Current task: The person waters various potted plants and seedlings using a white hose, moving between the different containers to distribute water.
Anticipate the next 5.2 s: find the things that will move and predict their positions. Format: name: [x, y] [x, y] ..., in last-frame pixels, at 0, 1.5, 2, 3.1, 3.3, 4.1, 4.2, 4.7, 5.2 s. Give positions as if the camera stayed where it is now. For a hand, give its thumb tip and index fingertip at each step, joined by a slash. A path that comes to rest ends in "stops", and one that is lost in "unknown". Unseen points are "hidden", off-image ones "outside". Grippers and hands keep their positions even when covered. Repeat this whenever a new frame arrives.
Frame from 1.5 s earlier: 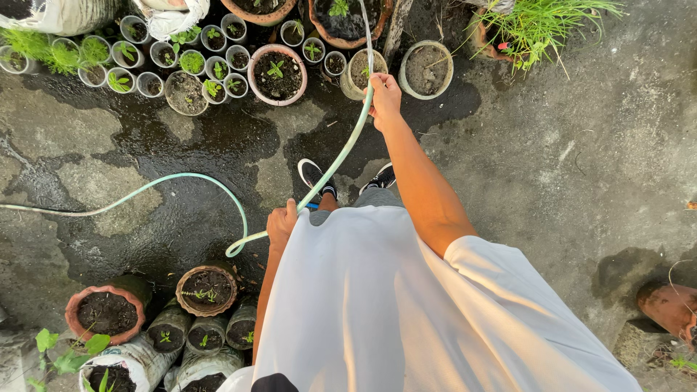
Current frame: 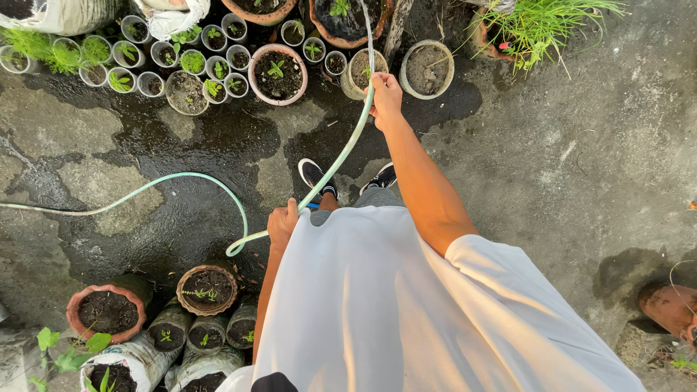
pale green-white garden hose: [333, 169] [335, 168] [334, 177] [358, 185] stops
left hand: [292, 199]/[295, 217] [293, 199]/[295, 218] [295, 201]/[296, 219] [322, 198]/[319, 212] stops
right hand: [375, 76]/[373, 78] [378, 78]/[375, 81] [380, 82]/[379, 84] [411, 112]/[409, 112] stops

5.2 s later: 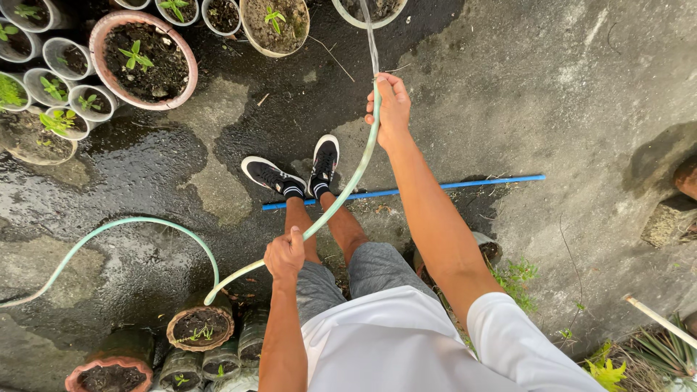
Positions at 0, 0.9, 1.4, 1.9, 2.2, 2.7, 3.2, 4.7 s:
pale green-white garden hose: [339, 201] [339, 201] [341, 200] [340, 201] [341, 201] [340, 200] [340, 200] [322, 207]
left hand: [296, 228]/[300, 239] [296, 228]/[300, 239] [297, 227]/[300, 239] [296, 228]/[300, 240] [296, 228]/[299, 241] [296, 228]/[300, 239] [295, 229]/[299, 241] [285, 243]/[292, 253]
right hand: [380, 78]/[377, 78] [381, 79]/[378, 79] [382, 79]/[379, 79] [381, 79]/[378, 79] [380, 80]/[378, 80] [382, 80]/[378, 79] [381, 82]/[378, 82] [331, 82]/[329, 84]

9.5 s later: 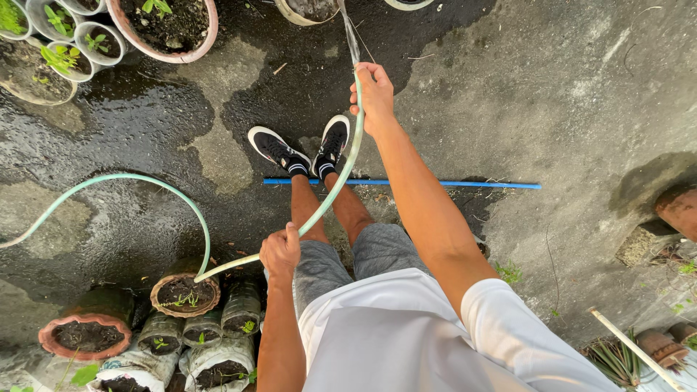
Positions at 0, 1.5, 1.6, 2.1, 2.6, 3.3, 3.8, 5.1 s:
pale green-white garden hose: [334, 191] [326, 197] [319, 202] [306, 210] [308, 209] [303, 209] [295, 209] [297, 212]
left hand: [291, 223]/[295, 239] [284, 231]/[289, 244] [280, 235]/[286, 245] [273, 235]/[280, 247] [275, 235]/[282, 246] [272, 235]/[281, 247] [267, 235]/[277, 248] [268, 241]/[278, 251]
right hand: [359, 66]/[357, 70] [347, 71]/[345, 73] [332, 71]/[331, 74] [316, 71]/[317, 74] [318, 70]/[318, 73] [308, 63]/[310, 66] [290, 61]/[291, 65] [291, 71]/[292, 74]

